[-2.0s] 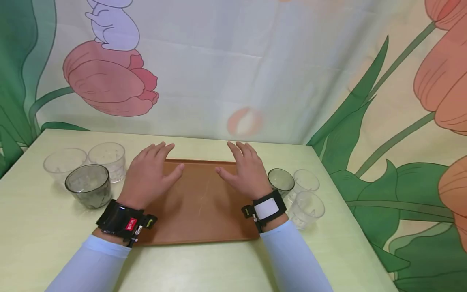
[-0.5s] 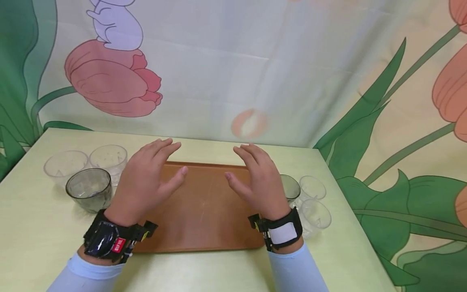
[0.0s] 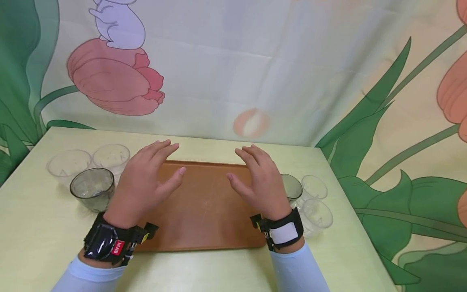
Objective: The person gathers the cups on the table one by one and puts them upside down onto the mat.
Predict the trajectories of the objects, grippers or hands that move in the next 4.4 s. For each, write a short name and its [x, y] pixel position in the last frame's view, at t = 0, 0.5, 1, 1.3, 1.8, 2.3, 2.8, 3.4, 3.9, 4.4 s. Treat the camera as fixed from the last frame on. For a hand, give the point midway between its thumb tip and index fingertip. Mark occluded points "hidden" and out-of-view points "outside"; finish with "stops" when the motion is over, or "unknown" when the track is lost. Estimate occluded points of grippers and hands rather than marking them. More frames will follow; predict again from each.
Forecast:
left hand: [182, 156] [180, 155] [183, 155] [169, 150] [185, 156] [193, 159] [195, 160] [201, 163] [208, 168] [212, 172]
right hand: [227, 161] [226, 164] [228, 165] [225, 165] [230, 164] [232, 164] [239, 167] [256, 173] [272, 180] [284, 188]

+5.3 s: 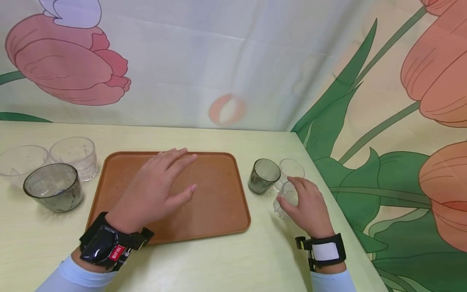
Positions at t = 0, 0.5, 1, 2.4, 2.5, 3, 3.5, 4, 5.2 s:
small clear faceted glass: [288, 201] [288, 201] [286, 202] [273, 194] [271, 192] [255, 189] [244, 186] [229, 184] [195, 179]
right hand: [273, 183] [273, 184] [272, 183] [265, 177] [263, 176] [251, 171] [242, 170] [232, 167] [206, 162]

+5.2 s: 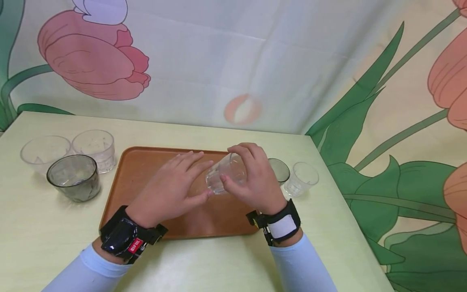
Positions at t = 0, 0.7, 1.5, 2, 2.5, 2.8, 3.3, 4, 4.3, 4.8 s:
small clear faceted glass: [225, 174] [218, 173] [213, 172] [210, 170] [208, 169] [209, 168] [210, 167] [209, 168] [206, 167] [203, 167]
left hand: [209, 173] [207, 173] [206, 172] [203, 169] [198, 167] [199, 167] [198, 166] [198, 169] [196, 168] [194, 166]
right hand: [221, 161] [219, 158] [217, 157] [216, 157] [214, 165] [214, 166] [214, 165] [214, 166] stops

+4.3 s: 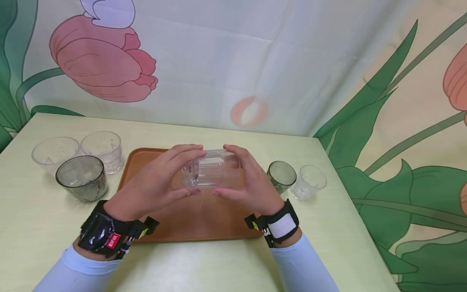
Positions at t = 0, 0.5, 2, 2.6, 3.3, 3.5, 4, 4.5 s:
small clear faceted glass: [210, 170] [208, 169] [203, 165] [203, 165] [204, 168] [203, 168] [199, 165] [194, 160]
left hand: [200, 171] [199, 168] [195, 166] [195, 166] [196, 168] [196, 168] [194, 166] [188, 162]
right hand: [216, 167] [215, 168] [237, 173] [246, 185] [250, 192] stops

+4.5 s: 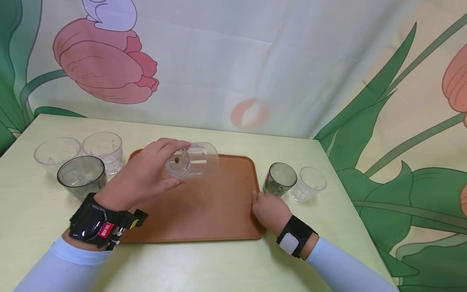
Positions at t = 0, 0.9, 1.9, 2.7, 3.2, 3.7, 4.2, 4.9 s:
small clear faceted glass: [193, 161] [164, 152] [142, 152] [148, 156] [146, 157] [146, 155] [146, 154] [143, 150]
left hand: [187, 162] [164, 149] [148, 148] [157, 150] [156, 151] [156, 150] [156, 151] [161, 147]

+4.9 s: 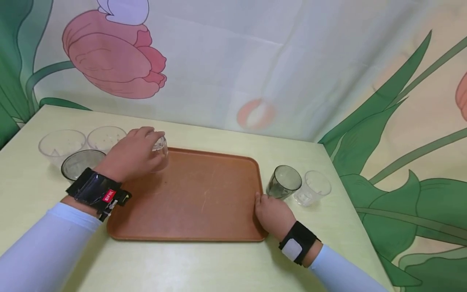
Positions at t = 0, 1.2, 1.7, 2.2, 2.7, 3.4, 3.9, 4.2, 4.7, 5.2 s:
left hand: [167, 144] [182, 153] [188, 150] [194, 147] [193, 146] [193, 147] [199, 150] [201, 153] [208, 158] [216, 164]
right hand: [251, 192] [228, 170] [224, 155] [221, 150] [224, 149] [222, 151] [227, 151] [233, 153] [250, 157] [265, 164]

